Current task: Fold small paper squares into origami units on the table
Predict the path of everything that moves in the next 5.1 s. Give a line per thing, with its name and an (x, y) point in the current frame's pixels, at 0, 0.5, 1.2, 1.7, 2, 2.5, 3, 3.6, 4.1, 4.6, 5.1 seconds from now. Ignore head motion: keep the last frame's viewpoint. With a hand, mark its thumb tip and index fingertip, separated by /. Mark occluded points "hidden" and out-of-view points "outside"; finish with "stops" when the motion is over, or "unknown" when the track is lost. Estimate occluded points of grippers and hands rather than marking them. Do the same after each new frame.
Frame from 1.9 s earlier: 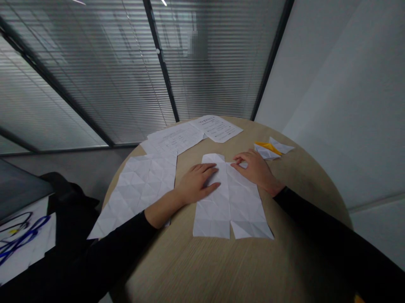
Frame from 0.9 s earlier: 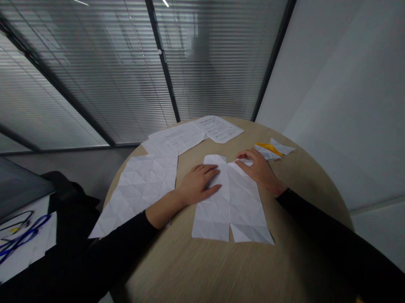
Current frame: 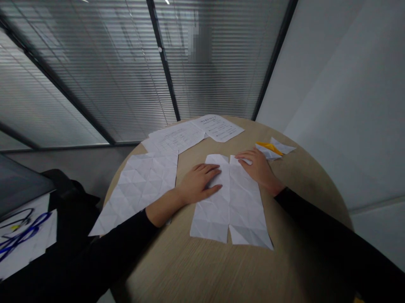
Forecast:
white origami paper: (230, 201) (229, 199) (226, 188) (229, 175) (243, 167) (234, 186) (229, 191) (227, 189) (226, 188) (236, 181) (231, 174)
left hand: (222, 188)/(223, 173) (219, 186)/(221, 170) (214, 177)/(211, 163) (217, 212)/(231, 179) (219, 175)/(218, 178) (211, 164)/(209, 159) (222, 195)/(226, 171) (216, 184)/(220, 171) (218, 184)/(221, 171) (214, 198)/(227, 178) (213, 174)/(208, 154)
right hand: (239, 159)/(234, 159) (232, 178)/(225, 163) (250, 239)/(232, 190) (260, 180)/(255, 178) (266, 163)/(266, 162) (246, 161)/(252, 146) (233, 189)/(226, 169) (256, 201)/(243, 181) (251, 212)/(240, 186) (259, 178)/(258, 180) (273, 167)/(268, 157)

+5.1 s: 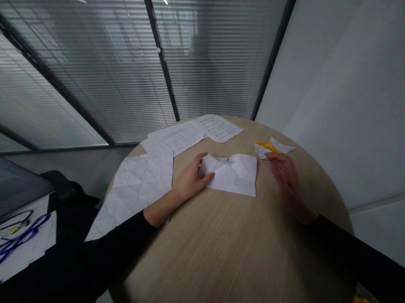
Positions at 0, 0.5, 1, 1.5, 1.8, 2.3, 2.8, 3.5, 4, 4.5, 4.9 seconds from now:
white origami paper: (230, 174) (226, 172) (229, 184) (228, 190) (227, 186) (229, 187) (221, 186) (226, 183) stops
left hand: (212, 174)/(207, 155) (214, 181)/(219, 169) (220, 181)/(214, 172) (220, 186)/(220, 182) (221, 187)/(223, 179) (211, 184)/(227, 188) (215, 177)/(209, 165) (222, 198)/(223, 183) (216, 188)/(223, 185) (220, 185)/(219, 170) (216, 178)/(217, 176)
right hand: (272, 167)/(267, 157) (235, 187)/(228, 170) (237, 190)/(236, 192) (236, 183)/(235, 181) (239, 175)/(238, 174) (237, 174)/(238, 155) (232, 186)/(221, 180) (232, 192)/(225, 177) (238, 191)/(231, 182) (236, 181)/(232, 167) (241, 179)/(236, 176)

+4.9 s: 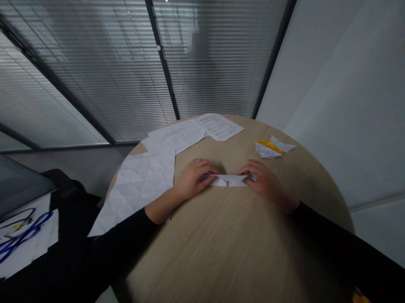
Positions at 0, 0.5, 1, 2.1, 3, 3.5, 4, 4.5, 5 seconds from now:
white origami paper: (228, 180) (230, 183) (230, 183) (232, 182) (231, 183) (230, 183) (230, 184) (231, 189) (232, 190)
left hand: (217, 177)/(217, 175) (215, 190)/(220, 185) (216, 181)/(217, 166) (215, 190)/(217, 180) (213, 179)/(215, 177) (214, 180)/(217, 164) (214, 180)/(216, 169) (213, 182)/(215, 182) (218, 192)/(219, 183)
right hand: (242, 178)/(236, 175) (241, 187)/(233, 183) (239, 180)/(235, 165) (256, 181)/(248, 180) (250, 178)/(242, 167) (247, 179)/(240, 164) (245, 182)/(240, 169) (247, 184)/(241, 185) (246, 195)/(239, 186)

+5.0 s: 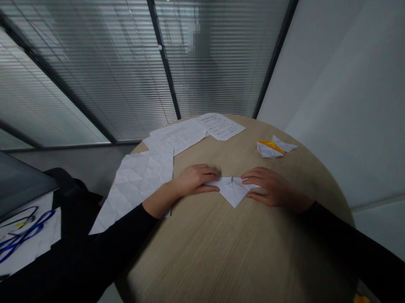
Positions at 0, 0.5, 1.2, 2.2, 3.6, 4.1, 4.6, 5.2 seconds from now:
white origami paper: (233, 189) (232, 185) (230, 177) (231, 190) (234, 185) stops
left hand: (219, 192)/(220, 183) (216, 183)/(220, 181) (211, 172)/(212, 175) (228, 203)/(231, 184) (215, 187)/(220, 181) (211, 186)/(218, 184) (209, 188)/(219, 182) (212, 182)/(218, 181)
right hand: (247, 195)/(240, 186) (248, 185)/(240, 183) (246, 181)/(239, 182) (237, 175)/(233, 163) (256, 185)/(247, 179) (256, 180)/(250, 182) (252, 177)/(251, 181) (252, 177)/(248, 177)

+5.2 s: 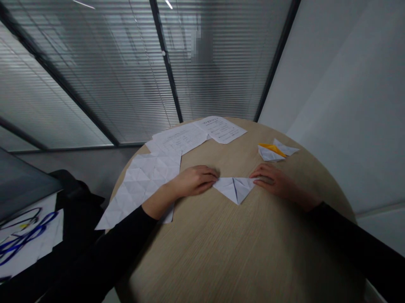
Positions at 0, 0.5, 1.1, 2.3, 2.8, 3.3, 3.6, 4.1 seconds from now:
white origami paper: (235, 189) (233, 185) (229, 191) (229, 176) (228, 174) (227, 176) (227, 178) (228, 179)
left hand: (214, 184)/(220, 184) (219, 185)/(218, 183) (223, 185)/(218, 186) (220, 182)/(218, 181) (218, 178)/(215, 177) (216, 173)/(210, 173) (215, 178)/(214, 174) (215, 178)/(215, 177)
right hand: (254, 180)/(250, 180) (246, 178)/(238, 174) (226, 183)/(231, 181) (240, 177)/(241, 178) (238, 176)/(240, 176) (238, 175)/(240, 172) (239, 177)/(237, 170) (239, 177)/(238, 176)

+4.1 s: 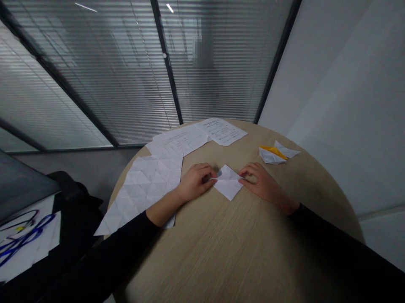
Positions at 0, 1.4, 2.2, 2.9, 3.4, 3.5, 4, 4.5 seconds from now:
left hand: (216, 180)/(215, 180) (220, 183)/(220, 179) (219, 183)/(221, 177) (220, 182)/(220, 184) (225, 183)/(220, 175) (227, 184)/(218, 180) (217, 178)/(214, 179) (217, 179)/(224, 170)
right hand: (240, 179)/(239, 178) (237, 182)/(235, 174) (237, 182)/(232, 174) (232, 186)/(225, 183) (232, 179)/(230, 177) (230, 179)/(230, 177) (231, 177)/(233, 176) (236, 175)/(230, 171)

